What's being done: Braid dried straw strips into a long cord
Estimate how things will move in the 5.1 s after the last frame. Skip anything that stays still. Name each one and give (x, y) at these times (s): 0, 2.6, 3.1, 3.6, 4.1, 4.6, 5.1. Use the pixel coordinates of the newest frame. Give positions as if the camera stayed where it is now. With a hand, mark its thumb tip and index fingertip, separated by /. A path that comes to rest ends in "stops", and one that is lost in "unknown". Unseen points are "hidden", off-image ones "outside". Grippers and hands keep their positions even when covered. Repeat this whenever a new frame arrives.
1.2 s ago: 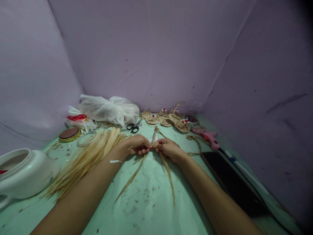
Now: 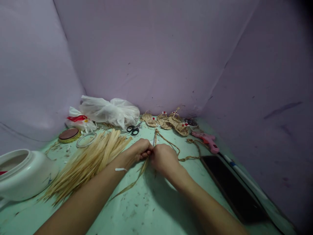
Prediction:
right hand: (153, 155)/(155, 155) (156, 152)/(156, 156) (157, 156)/(157, 157) (157, 157)/(155, 157) (158, 150)/(157, 150) (155, 153)/(156, 154) (156, 155)/(156, 153)

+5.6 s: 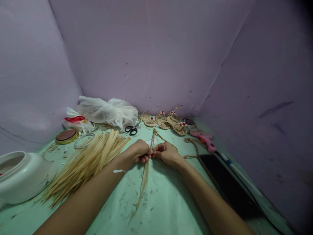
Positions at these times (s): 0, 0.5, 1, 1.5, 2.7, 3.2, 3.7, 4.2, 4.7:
right hand: (154, 155)/(153, 156) (155, 157)/(156, 159) (159, 148)/(159, 150) (155, 156)/(155, 156) (155, 153)/(154, 152) (154, 153)/(154, 155) (154, 153)/(154, 154) (154, 154)/(153, 154) (155, 152)/(156, 152)

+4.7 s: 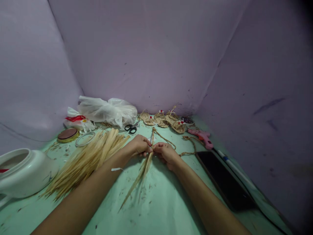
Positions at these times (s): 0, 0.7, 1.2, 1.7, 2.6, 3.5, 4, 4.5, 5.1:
left hand: (151, 151)/(151, 148) (152, 151)/(151, 152) (153, 152)/(150, 154) (153, 151)/(151, 153) (155, 153)/(151, 154) (152, 152)/(148, 152) (146, 154)/(146, 155) unknown
right hand: (154, 149)/(154, 149) (154, 149)/(155, 151) (154, 151)/(154, 153) (154, 155)/(153, 157) (169, 171)/(171, 172) (157, 146)/(156, 143) (151, 153)/(152, 155) stops

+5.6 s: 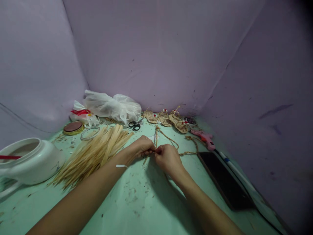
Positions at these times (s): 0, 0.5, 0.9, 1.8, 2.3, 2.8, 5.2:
single dried straw strip: hidden hidden hidden (125, 142) (131, 156) (133, 166) (181, 200)
left hand: (155, 151)/(152, 150) (153, 150)/(152, 152) (146, 143)/(147, 145) (138, 133)/(138, 135) (148, 151)/(146, 154) (149, 155)/(148, 156) (154, 152)/(153, 152)

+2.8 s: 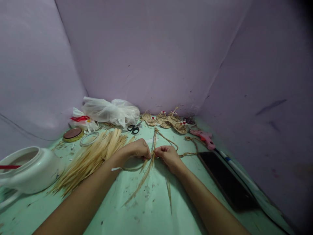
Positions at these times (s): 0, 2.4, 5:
single dried straw strip: (133, 170) (182, 203) (177, 186)
left hand: (148, 158)/(147, 159) (153, 155)/(152, 155) (154, 156)/(153, 158)

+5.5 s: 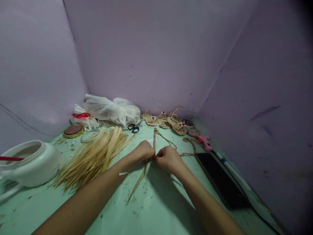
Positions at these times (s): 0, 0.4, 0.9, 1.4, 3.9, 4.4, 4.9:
single dried straw strip: (161, 188) (149, 190) (126, 189) hidden (121, 184) (143, 191) (167, 199)
right hand: (157, 160)/(156, 162) (155, 154)/(156, 157) (152, 156)/(154, 158) (155, 157)/(155, 156) (152, 157)/(153, 159) stops

